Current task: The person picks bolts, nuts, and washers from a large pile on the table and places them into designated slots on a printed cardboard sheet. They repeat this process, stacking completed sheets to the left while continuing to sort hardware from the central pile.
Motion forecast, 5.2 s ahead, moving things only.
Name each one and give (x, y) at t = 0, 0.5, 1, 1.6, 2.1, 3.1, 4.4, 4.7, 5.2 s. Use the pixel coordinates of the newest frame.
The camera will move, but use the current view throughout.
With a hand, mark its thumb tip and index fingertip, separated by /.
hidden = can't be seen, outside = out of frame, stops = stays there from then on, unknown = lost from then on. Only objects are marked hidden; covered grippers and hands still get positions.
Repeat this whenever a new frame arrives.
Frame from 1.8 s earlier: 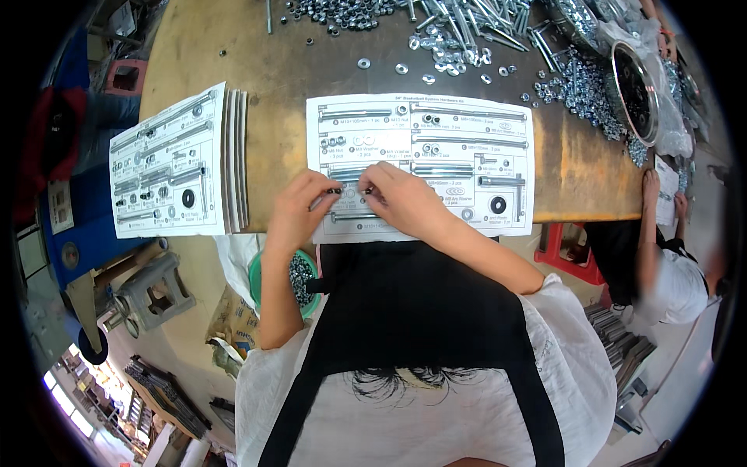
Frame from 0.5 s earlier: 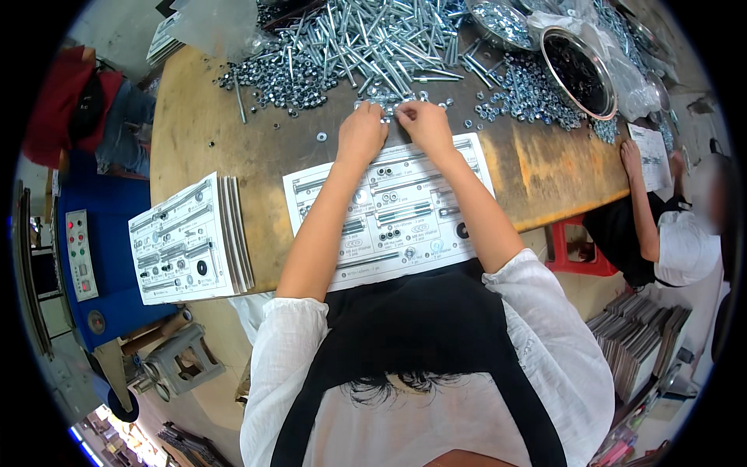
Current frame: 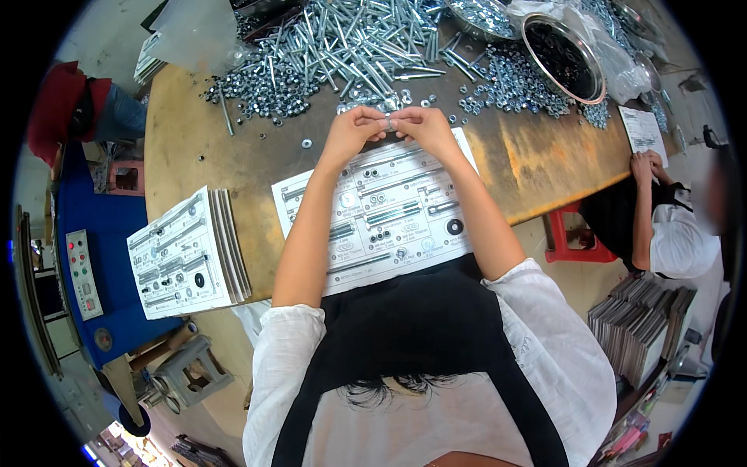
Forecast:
small bunch of silver washers: (389, 121) (397, 134) (411, 226) stops
small bunch of silver washers: hidden hidden hidden hidden hidden (370, 154) (362, 188) (365, 194) (361, 183)
left hand: (384, 122)/(382, 118) (393, 141)/(392, 130) (411, 233)/(412, 220) (360, 121)/(354, 116) (366, 117)/(357, 111) (370, 165)/(366, 147) (356, 199)/(357, 181) (358, 204)/(361, 187) (360, 194)/(353, 179)
right hand: (395, 123)/(392, 120) (398, 137)/(400, 127) (447, 165)/(443, 154) (384, 123)/(386, 114) (391, 111)/(390, 104) (379, 148)/(384, 138) (371, 187)/(379, 175) (371, 192)/(379, 181) (370, 180)/(371, 171)

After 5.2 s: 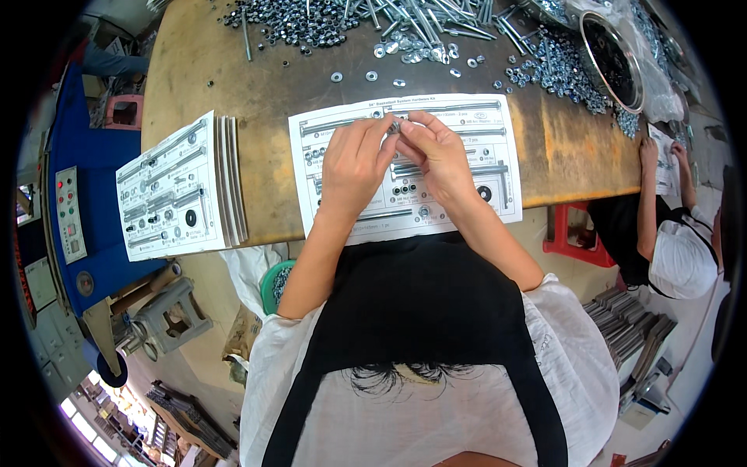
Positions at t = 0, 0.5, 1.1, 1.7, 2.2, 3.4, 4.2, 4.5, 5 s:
printed cardboard hardware sheet: (406, 167) (406, 167) (406, 167) (406, 167) (406, 167) (406, 167) (408, 162) (328, 151) (174, 186)
small bunch of silver washers: (394, 126) (364, 196) stops
small bunch of silver washers: hidden hidden hidden (399, 80) (401, 83) (489, 106) stops
left hand: (392, 138)/(390, 119) (364, 202)/(364, 189) (369, 76)/(362, 75) (385, 82)/(385, 73) (391, 90)/(386, 79) (390, 107)/(382, 96) (302, 232)/(300, 217) (218, 248)/(218, 230) (117, 237)/(119, 224)
right hand: (406, 125)/(405, 117) (421, 132)/(410, 121) (398, 86)/(405, 77) (397, 88)/(400, 75) (402, 85)/(399, 74) (515, 136)/(514, 121) (528, 136)/(518, 123) (501, 78)/(484, 63) (232, 143)/(232, 133)

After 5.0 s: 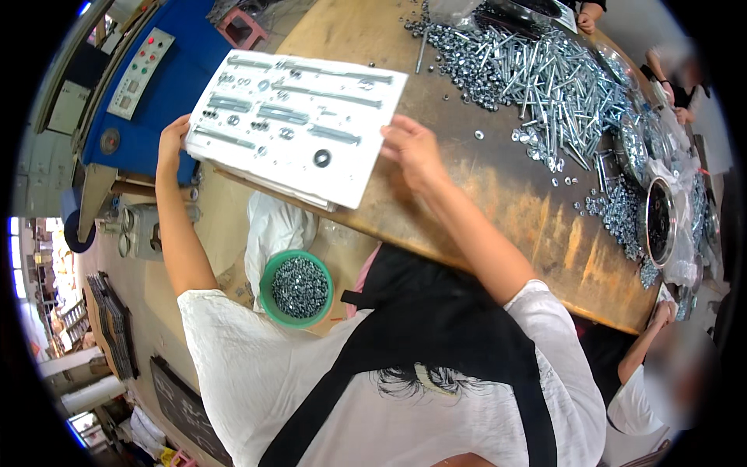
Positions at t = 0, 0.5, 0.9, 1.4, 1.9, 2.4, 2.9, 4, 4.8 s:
printed cardboard hardware sheet: (292, 123) (274, 133) (281, 116) stops
left hand: (187, 125)/(197, 116) (185, 134)/(194, 126) (169, 124)/(172, 117) (469, 125)/(465, 127) (512, 126)/(512, 120) (524, 159)/(525, 155) (515, 172)/(515, 165) (522, 166)/(524, 159) (507, 152)/(504, 147)
right hand: (379, 128)/(379, 120) (346, 135)/(347, 128) (452, 153)/(445, 150) (581, 248)/(578, 240) (581, 262)/(580, 256) (578, 254)/(576, 248) (541, 156)/(542, 154) (527, 174)/(536, 163) (559, 178)/(562, 175)

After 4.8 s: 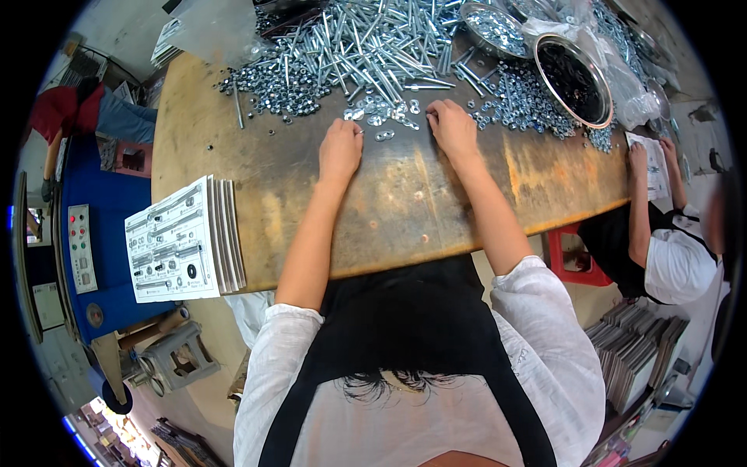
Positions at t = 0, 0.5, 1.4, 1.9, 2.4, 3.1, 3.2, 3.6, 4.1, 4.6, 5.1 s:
printed cardboard hardware sheet: (651, 167) (651, 167) (651, 167) (621, 202) (597, 200) (551, 210) (534, 211) (459, 224) (392, 216) stops
left hand: (361, 133)/(355, 130) (368, 135)/(368, 131) (375, 146)/(374, 134) (384, 141)/(377, 133) (391, 138)/(384, 128) (453, 258)/(456, 256) (450, 269)/(452, 270) (381, 278)/(379, 291) (306, 281)/(310, 290) (336, 143)/(339, 146) (347, 93)/(339, 95)
right hand: (431, 116)/(432, 111) (417, 113)/(416, 109) (613, 179)/(614, 170) (634, 234)/(630, 235) (612, 232)/(604, 228) (560, 248)/(558, 243) (544, 250)/(543, 245) (470, 268)/(465, 265) (415, 287)/(401, 283) (427, 105)/(430, 107) (420, 100)/(423, 95)

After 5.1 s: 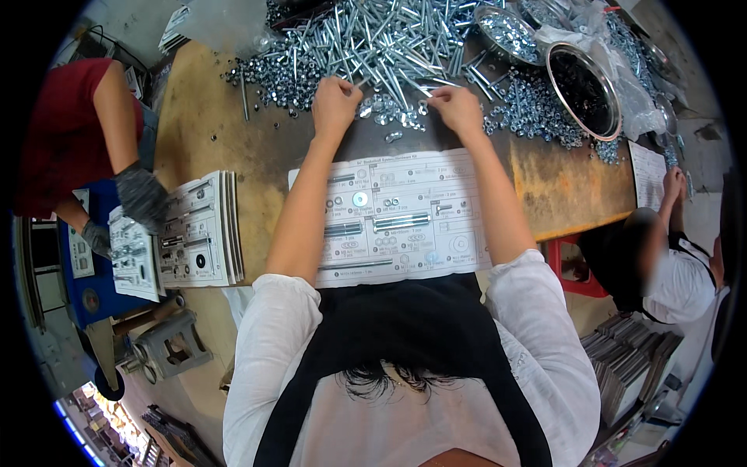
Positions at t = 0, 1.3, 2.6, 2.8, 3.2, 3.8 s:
long silver bolt: (420, 89) (435, 188) stops
long silver bolt: (361, 83) hidden (431, 165) (432, 165) (429, 165) (440, 164)
left hand: (355, 90)/(346, 91) (397, 151)/(405, 144) (397, 169)/(403, 164) (398, 172)/(405, 164) (399, 172)/(407, 165) (400, 173)/(410, 159)
right hand: (428, 101)/(432, 96) (473, 151)/(467, 144) (455, 171)/(452, 162) (452, 167)/(448, 158) (448, 163)/(444, 158) (458, 49)/(457, 43)

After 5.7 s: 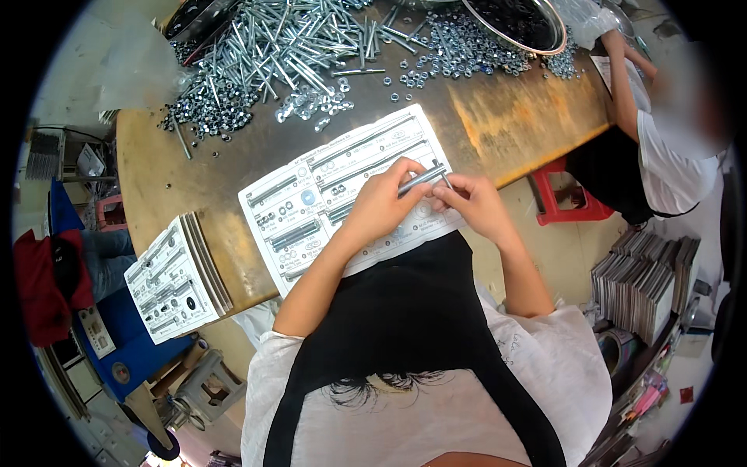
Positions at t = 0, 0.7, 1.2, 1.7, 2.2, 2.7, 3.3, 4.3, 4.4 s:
black plastic washer: hidden hidden hidden hidden (348, 170) (285, 194) (344, 180) (423, 212) (422, 212)
left hand: (424, 183)/(421, 181) (401, 189)/(403, 177) (298, 221)/(299, 215) (305, 220)/(307, 212) (336, 195)/(312, 169) (259, 195)/(272, 191) (312, 190)/(320, 187) (234, 183)/(236, 174) (234, 183)/(236, 174)
right hand: (433, 199)/(430, 194) (508, 31)/(505, 21) (486, 29)/(483, 21) (498, 15)/(501, 14) (359, 168)/(356, 154) (516, 17)/(515, 10) (346, 177)/(341, 166) (434, 191)/(439, 183) (429, 206)/(438, 195)

